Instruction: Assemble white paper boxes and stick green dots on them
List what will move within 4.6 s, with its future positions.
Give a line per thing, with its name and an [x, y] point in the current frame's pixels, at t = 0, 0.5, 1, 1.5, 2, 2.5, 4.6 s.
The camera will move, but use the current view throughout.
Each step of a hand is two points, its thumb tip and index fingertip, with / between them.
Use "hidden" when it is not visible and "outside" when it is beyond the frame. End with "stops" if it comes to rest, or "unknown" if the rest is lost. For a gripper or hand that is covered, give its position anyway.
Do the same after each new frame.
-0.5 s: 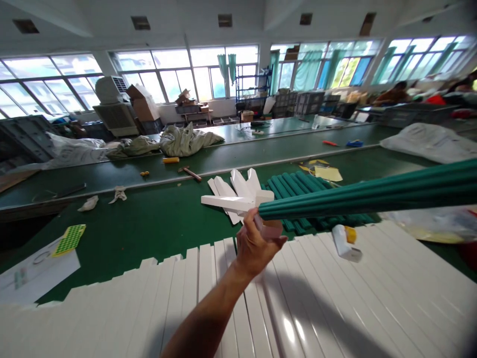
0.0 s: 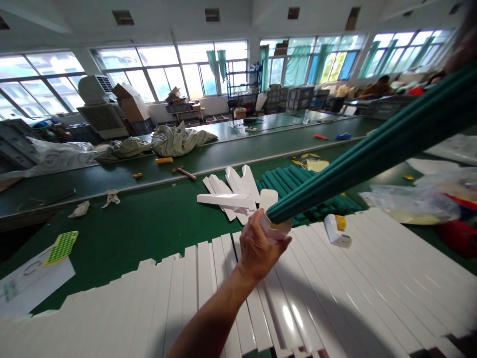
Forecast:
long white paper box: [273, 237] [269, 241] [252, 231] [252, 229] [251, 226] [251, 228] [258, 229]
bundle of green rods: hidden [283, 197] [250, 217] hidden hidden hidden hidden
left hand: [289, 237]/[262, 210] [287, 236]/[250, 210] [266, 228]/[234, 207] [250, 213]/[249, 209] [250, 216]/[249, 199] [249, 213]/[256, 202] [249, 221]/[263, 205]

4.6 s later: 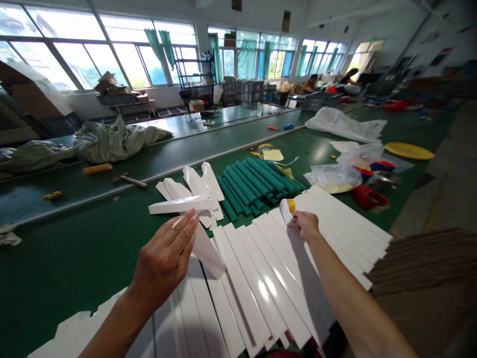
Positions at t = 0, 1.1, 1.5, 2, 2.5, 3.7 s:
long white paper box: [203, 247] [187, 258] [192, 256] [196, 253] [194, 253] hidden
left hand: [194, 238]/[205, 217] [184, 235]/[192, 219] [200, 234]/[184, 206] [201, 238]/[192, 215] [196, 247]/[193, 226] [174, 255]/[167, 237]
right hand: [296, 207]/[294, 211] [286, 227]/[292, 227] [199, 227]/[207, 239] [198, 231]/[212, 241] [196, 236]/[214, 240] [226, 218]/[232, 216]

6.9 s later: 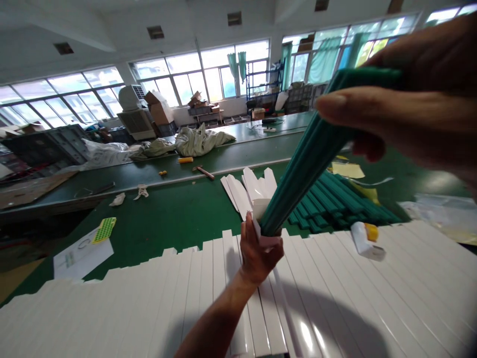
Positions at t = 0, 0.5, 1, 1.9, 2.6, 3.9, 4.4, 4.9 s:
long white paper box: [268, 244] [259, 242] [259, 248] [254, 240] [250, 243] [258, 251] [268, 241] [269, 242]
left hand: [277, 237]/[252, 216] [275, 240]/[243, 219] [251, 232]/[255, 221] [251, 229]/[256, 212] [246, 226]/[254, 214] [256, 236]/[265, 216] [262, 235]/[273, 214] [261, 234]/[270, 214]

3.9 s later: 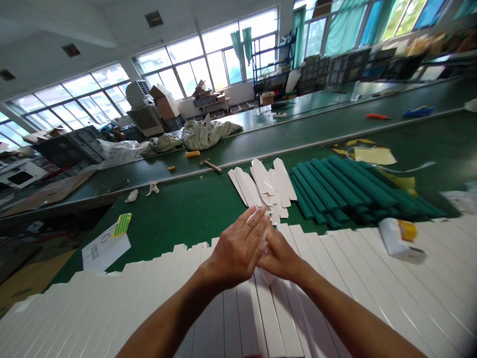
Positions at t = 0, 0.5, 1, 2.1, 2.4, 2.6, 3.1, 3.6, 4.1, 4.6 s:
long white paper box: [265, 261] [272, 250] [274, 251] [259, 249] [260, 253] [267, 249] [276, 247] [271, 257] [253, 265] [254, 267]
left hand: [262, 243]/[272, 220] [270, 240]/[282, 218] [268, 240]/[279, 218] [258, 225]/[261, 208] [264, 228]/[263, 210] [273, 232]/[267, 207] [279, 236]/[272, 210] [273, 252]/[279, 224] [251, 211]/[243, 204] [248, 220]/[242, 211]
right hand: [247, 251]/[247, 229] [396, 232]/[424, 235] [413, 231]/[409, 235] unknown

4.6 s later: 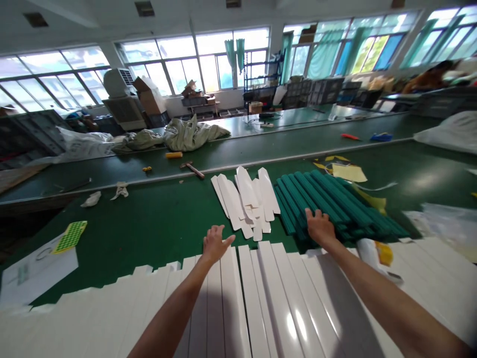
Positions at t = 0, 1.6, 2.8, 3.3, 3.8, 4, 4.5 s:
long white paper box: [246, 188] [250, 251] [264, 274] [281, 283] [300, 311] [286, 307] [280, 286]
bundle of green rods: hidden hidden hidden hidden [367, 303] [300, 296] [282, 270]
left hand: [230, 237]/[224, 226] [260, 236]/[222, 202] [284, 269]/[253, 233] [299, 281]/[265, 240] [312, 307]/[279, 262] [305, 302]/[266, 259] [289, 297]/[268, 245]
right hand: [313, 222]/[308, 211] [313, 223]/[317, 218] unknown

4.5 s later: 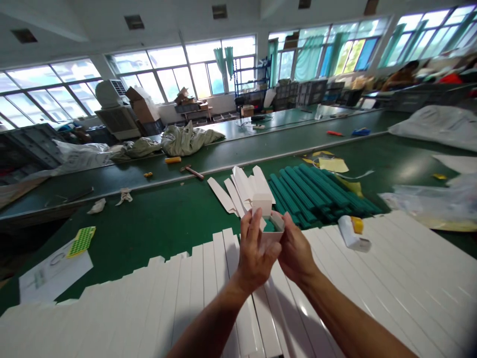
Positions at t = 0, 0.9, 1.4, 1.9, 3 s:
long white paper box: [270, 242] [262, 244] [259, 244] [256, 242] [256, 237]
left hand: [274, 241]/[259, 211] [260, 235]/[262, 213] [256, 229]/[264, 213] [254, 229]/[261, 215] [253, 234]/[254, 204]
right hand: [285, 213]/[263, 214] [277, 227]/[263, 208] [248, 238]/[257, 207] [247, 238]/[254, 207] [256, 240]/[256, 212]

